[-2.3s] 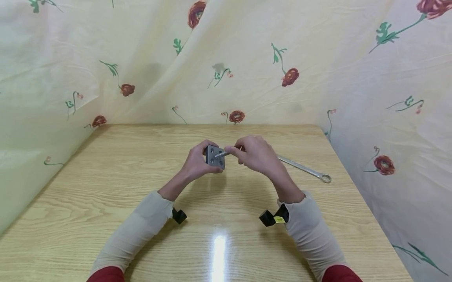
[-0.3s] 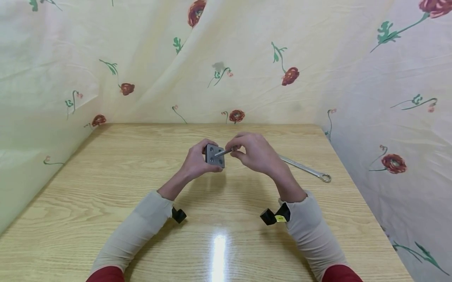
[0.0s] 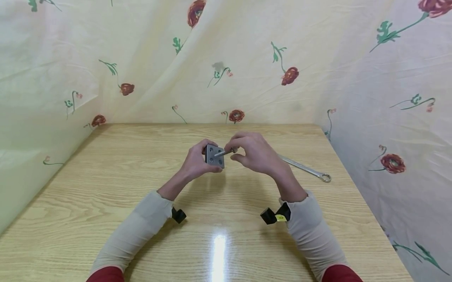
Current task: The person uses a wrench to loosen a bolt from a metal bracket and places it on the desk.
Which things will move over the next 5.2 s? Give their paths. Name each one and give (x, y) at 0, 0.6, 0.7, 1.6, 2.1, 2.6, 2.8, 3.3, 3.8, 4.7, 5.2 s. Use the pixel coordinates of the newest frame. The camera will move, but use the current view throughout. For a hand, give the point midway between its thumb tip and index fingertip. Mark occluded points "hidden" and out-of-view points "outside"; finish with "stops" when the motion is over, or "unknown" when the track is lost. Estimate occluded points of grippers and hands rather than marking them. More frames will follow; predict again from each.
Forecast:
gray square metal bracket: (215, 157) (215, 157) (215, 157) (212, 153) (212, 152) (211, 155) (211, 155) (210, 155) (211, 153) (201, 145) (198, 140)
long steel bolt: (226, 152) (225, 153) (225, 152) (221, 148) (222, 147) (220, 152) (220, 152) (219, 151) (221, 149) (233, 139) (234, 145)
left hand: (227, 158) (227, 158) (227, 158) (224, 155) (224, 153) (222, 157) (222, 157) (222, 156) (223, 155) (213, 147) (208, 142)
right hand: (236, 155) (236, 152) (236, 152) (231, 147) (233, 149) (231, 148) (232, 152) (231, 150) (233, 149) (246, 140) (246, 146)

